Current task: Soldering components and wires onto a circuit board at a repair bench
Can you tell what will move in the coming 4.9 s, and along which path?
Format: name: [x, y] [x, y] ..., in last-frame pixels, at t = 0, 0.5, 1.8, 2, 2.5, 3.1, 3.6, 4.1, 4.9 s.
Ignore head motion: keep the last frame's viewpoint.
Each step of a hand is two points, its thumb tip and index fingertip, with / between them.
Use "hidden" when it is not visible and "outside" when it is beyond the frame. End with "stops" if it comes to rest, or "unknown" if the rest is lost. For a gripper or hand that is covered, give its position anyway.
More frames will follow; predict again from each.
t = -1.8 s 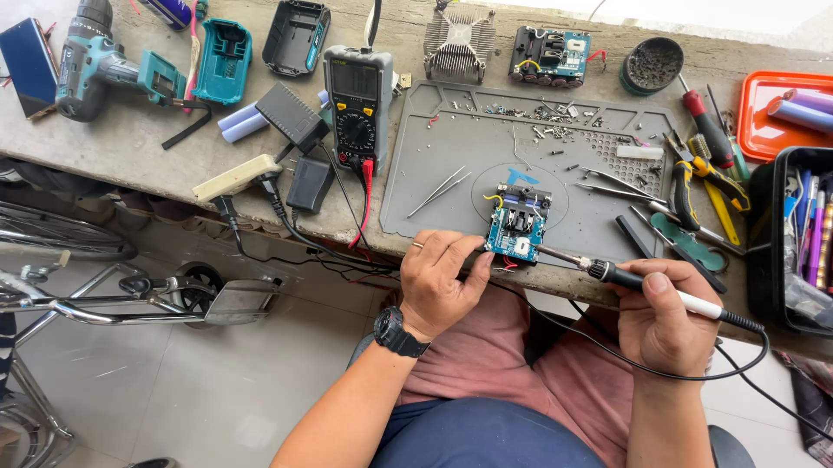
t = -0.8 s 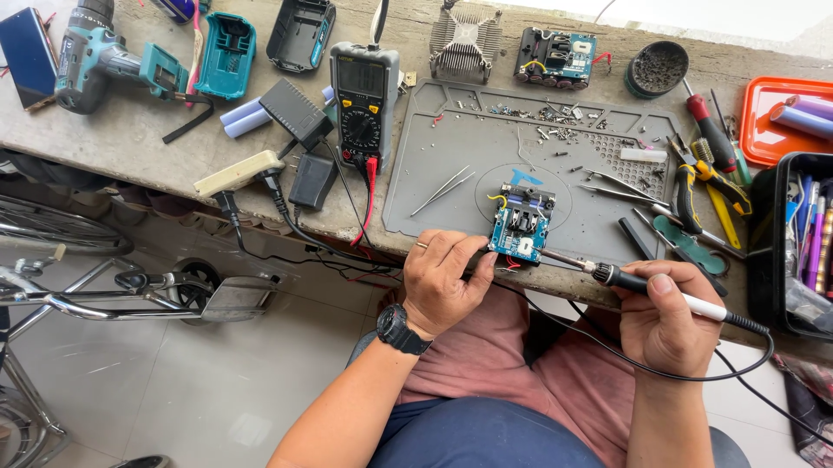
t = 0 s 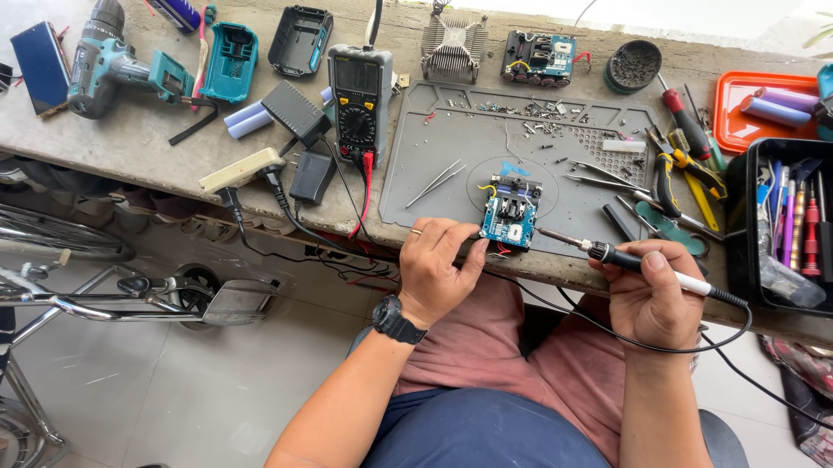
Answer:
black and white soldering iron: [627, 261] [649, 255] [633, 255] [630, 281] [628, 294] [625, 292] stops
silver metal tweezers: [436, 183] [436, 183] [436, 183] [436, 183] [439, 172] [496, 277] [505, 271] [511, 266] [513, 262]
left hand: [480, 237]/[477, 230] [490, 257]/[531, 159] [540, 271]/[476, 182] [472, 207]/[451, 169] [435, 180]/[434, 176] [493, 284]/[500, 286] [505, 273]/[506, 282] [511, 268]/[509, 276] [511, 269]/[511, 273]
right hand: [648, 259]/[634, 256] [678, 260]/[663, 248] [639, 266]/[648, 252] [632, 289]/[632, 270] [635, 292]/[632, 284] [634, 293]/[631, 283] [635, 291]/[631, 282] [633, 292]/[631, 281] [625, 292]/[625, 284]

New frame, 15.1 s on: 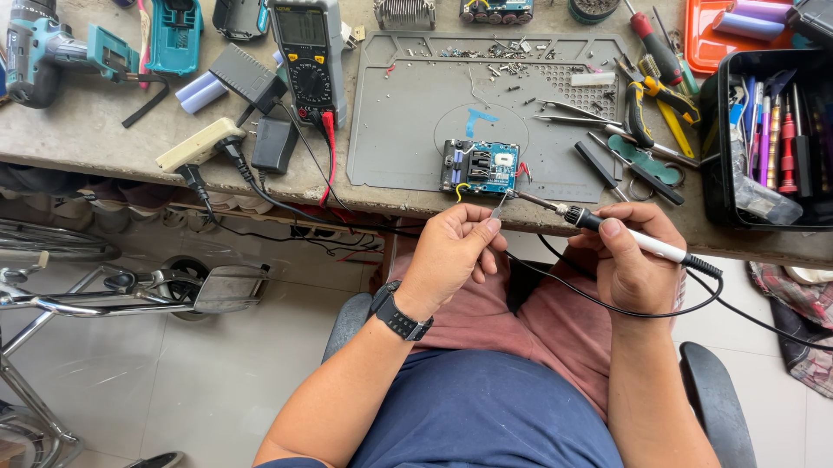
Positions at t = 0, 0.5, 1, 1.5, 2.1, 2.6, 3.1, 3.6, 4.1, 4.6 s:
black and white soldering iron: [600, 225] [600, 226] [602, 226] [600, 227] [589, 219] [583, 220] [581, 220] stops
silver metal tweezers: [497, 212] [463, 215] [463, 211] [467, 209] stops
left hand: [497, 222]/[498, 223] [464, 223]/[464, 227] [465, 218]/[465, 222] [469, 216]/[470, 218] [471, 216]/[470, 213] [470, 214]/[469, 217] [470, 209]/[472, 207] stops
right hand: [607, 223]/[605, 216] [605, 224]/[607, 216] [607, 223]/[607, 217] [606, 224]/[606, 218] [594, 216]/[594, 209] [586, 217]/[588, 210] [583, 216]/[587, 212] stops

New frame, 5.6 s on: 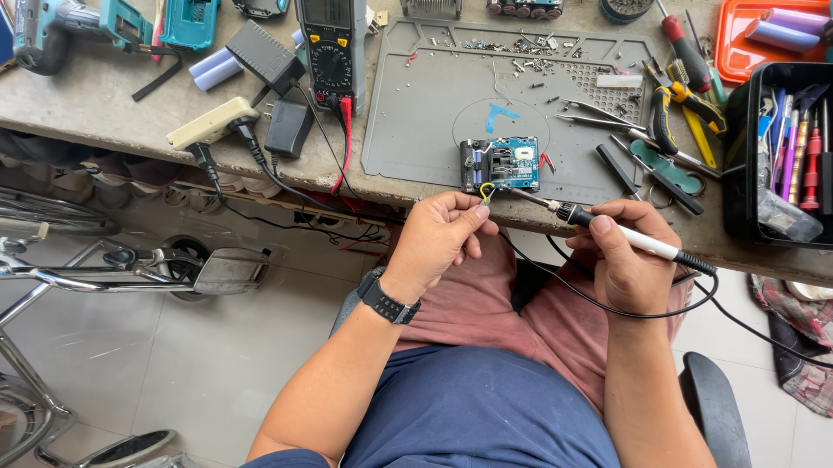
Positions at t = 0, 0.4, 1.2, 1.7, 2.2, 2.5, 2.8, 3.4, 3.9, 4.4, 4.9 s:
black and white soldering iron: [594, 222] [593, 220] [603, 192] stops
right hand: [596, 218]/[601, 214] [596, 216]/[600, 211] [604, 193]/[625, 170] stops

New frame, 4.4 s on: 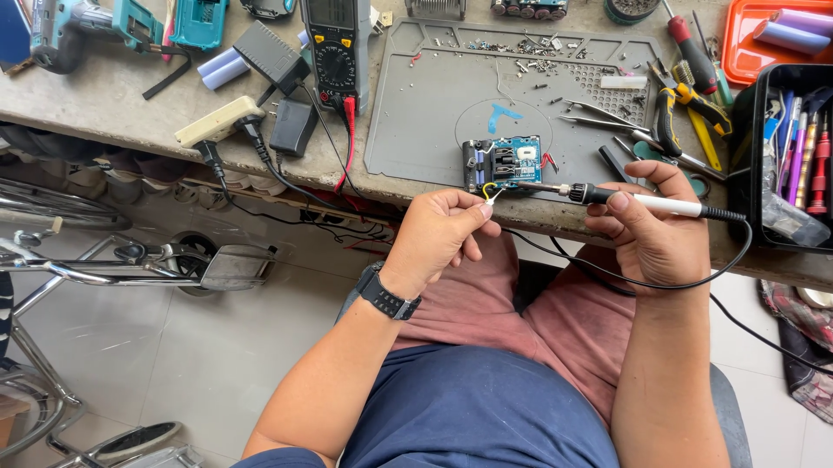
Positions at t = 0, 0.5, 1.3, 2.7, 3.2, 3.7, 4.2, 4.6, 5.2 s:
black and white soldering iron: [610, 196] [608, 198] [607, 199] [606, 197] [612, 196] [618, 198] [621, 202] stops
left hand: [488, 206]/[491, 213] [489, 209]/[490, 213] [490, 214]/[476, 219] stops

